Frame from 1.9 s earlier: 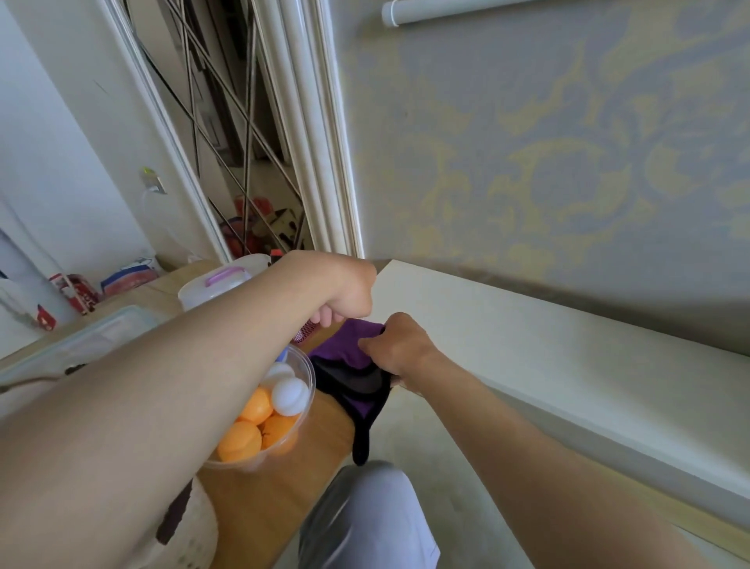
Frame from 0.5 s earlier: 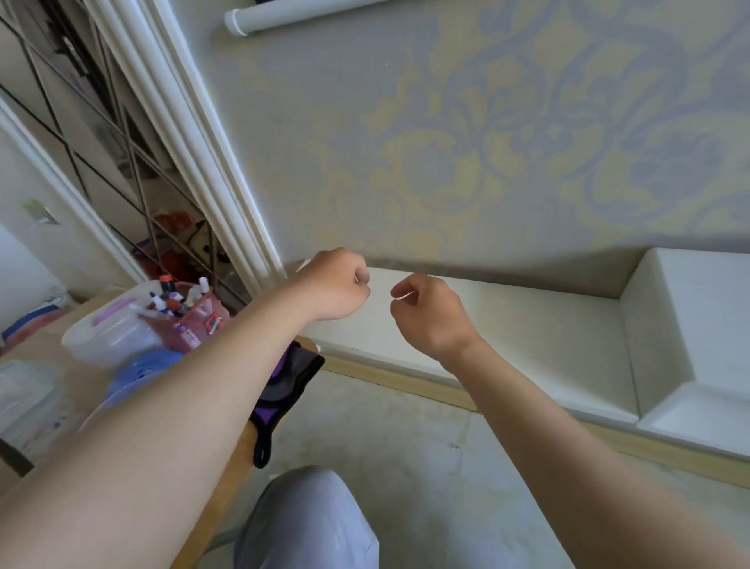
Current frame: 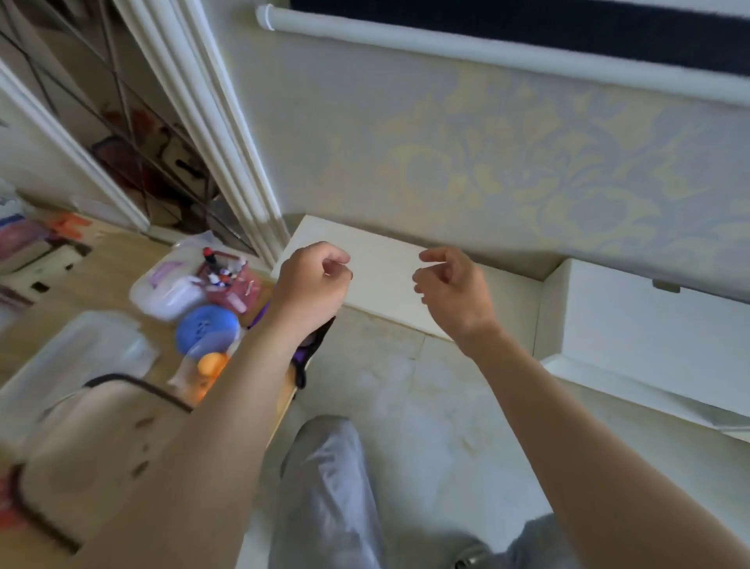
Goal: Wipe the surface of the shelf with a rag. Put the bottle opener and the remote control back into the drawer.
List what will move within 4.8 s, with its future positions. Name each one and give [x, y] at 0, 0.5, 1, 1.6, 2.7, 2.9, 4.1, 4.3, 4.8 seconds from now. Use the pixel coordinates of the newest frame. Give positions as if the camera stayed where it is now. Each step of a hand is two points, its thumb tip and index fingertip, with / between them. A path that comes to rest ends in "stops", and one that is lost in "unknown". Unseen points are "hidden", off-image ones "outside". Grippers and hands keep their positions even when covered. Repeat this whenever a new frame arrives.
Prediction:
orange corkscrew bottle opener: hidden [166, 562] [166, 562] [166, 562] outside outside outside outside outside
left hand: [337, 268]/[353, 261] [104, 235]/[155, 221] outside outside outside outside outside outside outside
right hand: [422, 275]/[419, 261] [404, 231]/[391, 200] [149, 476]/[126, 446] outside outside outside outside outside outside

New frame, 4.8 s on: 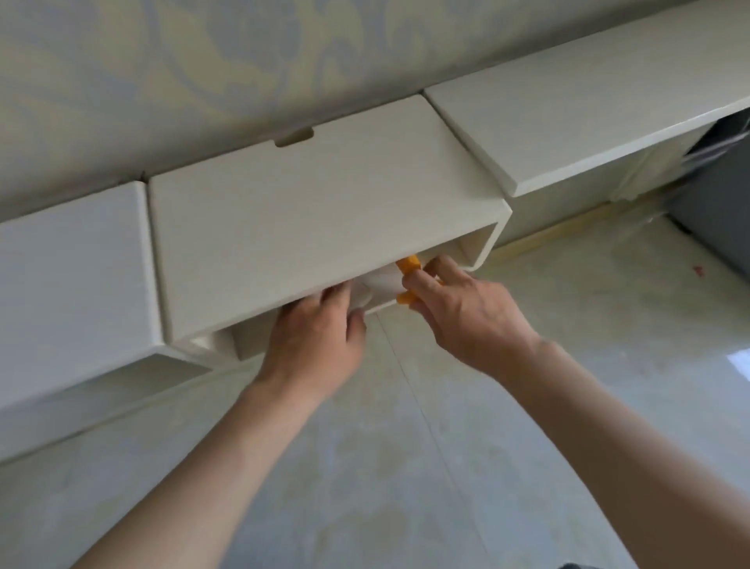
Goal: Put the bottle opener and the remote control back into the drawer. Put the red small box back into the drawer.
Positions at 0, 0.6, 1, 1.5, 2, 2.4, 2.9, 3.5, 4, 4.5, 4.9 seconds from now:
orange corkscrew bottle opener: [409, 271] [386, 252] [384, 244] [388, 253] [391, 265] hidden hidden hidden [370, 272] stops
small white remote control: [243, 338] [303, 268] [303, 264] [303, 271] [301, 295] hidden hidden hidden hidden hidden hidden
left hand: [356, 313]/[344, 288] [304, 275]/[312, 257] [303, 265]/[309, 250] [320, 264]/[300, 249] [316, 293]/[295, 273] [117, 418]/[160, 365] unknown
right hand: [409, 301]/[412, 282] [392, 270]/[387, 247] [403, 258]/[382, 247] [416, 263]/[384, 244] [435, 277]/[394, 257] [431, 307]/[378, 247] unknown

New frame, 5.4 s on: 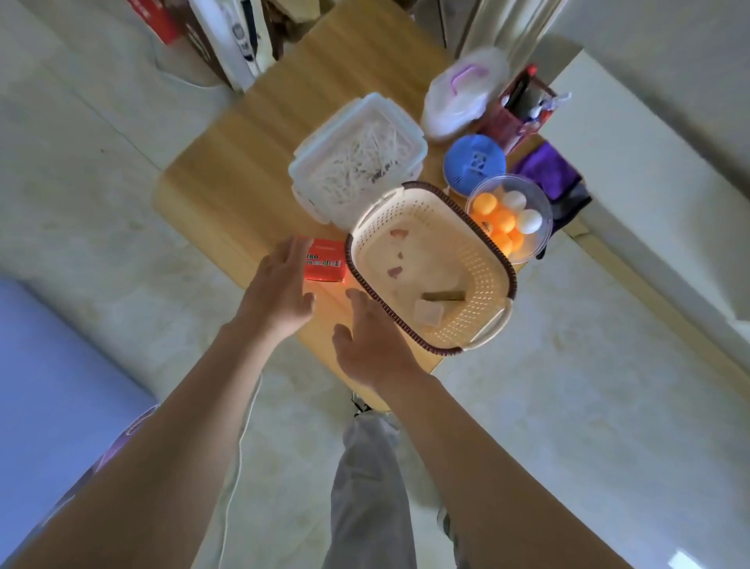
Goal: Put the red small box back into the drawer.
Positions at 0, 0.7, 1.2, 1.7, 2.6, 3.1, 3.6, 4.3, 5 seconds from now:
small red box: [322, 260] [298, 267] [597, 315] outside outside outside outside outside outside
left hand: [314, 298]/[309, 243] [289, 297]/[284, 247] [569, 367]/[615, 303] outside outside outside outside outside outside
right hand: [339, 323]/[349, 289] [330, 320]/[343, 276] [578, 365]/[633, 273] outside outside outside outside outside outside

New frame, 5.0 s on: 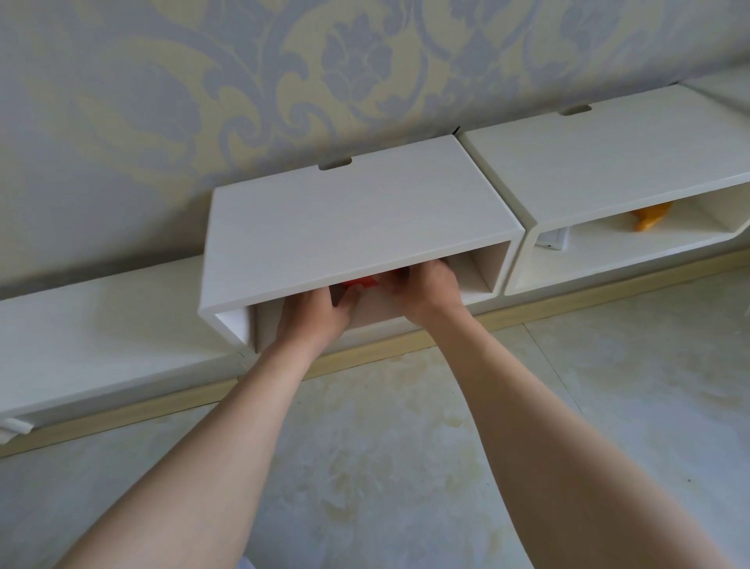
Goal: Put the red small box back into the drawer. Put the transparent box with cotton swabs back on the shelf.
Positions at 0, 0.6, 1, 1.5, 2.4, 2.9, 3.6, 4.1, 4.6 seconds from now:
left hand: [364, 284]/[366, 271] [330, 341]/[318, 301] [214, 345]/[222, 317] unknown
right hand: [378, 266]/[398, 267] [397, 317]/[384, 309] [264, 319]/[243, 316] outside unknown

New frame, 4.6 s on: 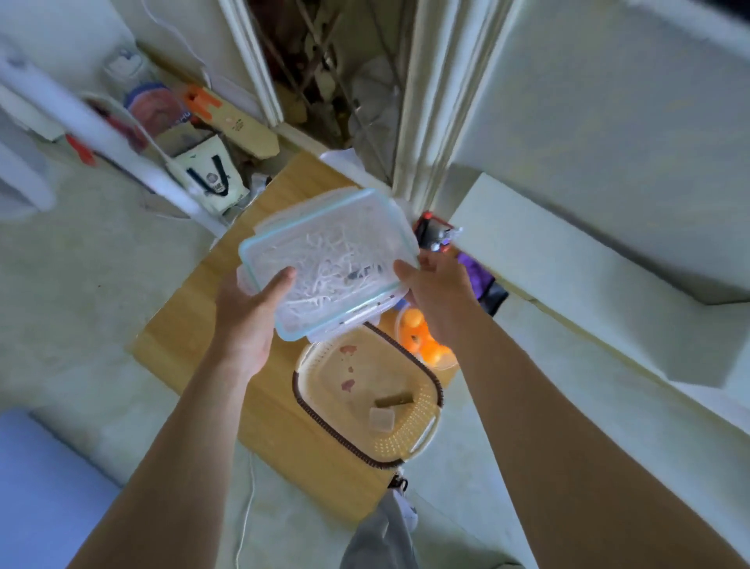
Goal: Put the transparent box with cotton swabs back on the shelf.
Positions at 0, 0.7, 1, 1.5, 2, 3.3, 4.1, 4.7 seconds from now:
transparent box of cotton swabs: [332, 263] outside outside hidden hidden outside outside outside
left hand: [296, 274]/[288, 254] outside outside unknown
right hand: [388, 262]/[397, 267] outside unknown

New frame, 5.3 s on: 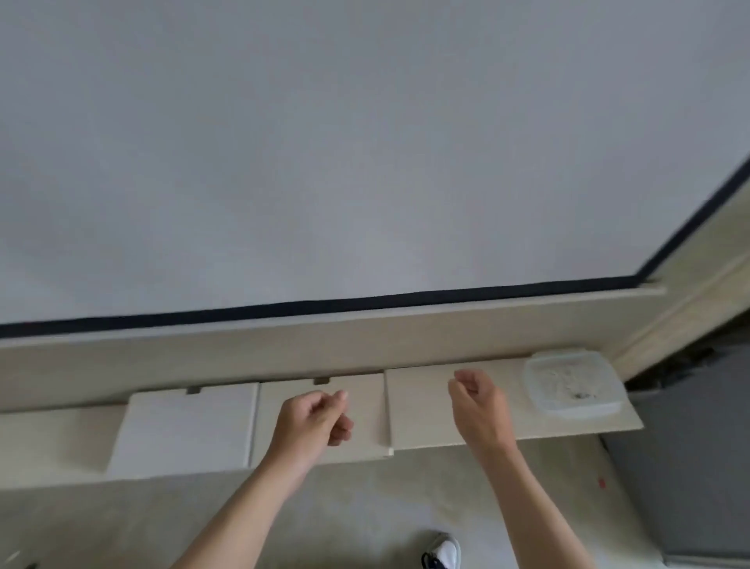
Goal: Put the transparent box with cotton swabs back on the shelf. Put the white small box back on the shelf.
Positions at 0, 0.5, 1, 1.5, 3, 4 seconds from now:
left hand: [340, 396]/[344, 420] outside outside outside outside outside
right hand: [454, 384]/[452, 376] [77, 518]/[78, 505] outside outside outside outside

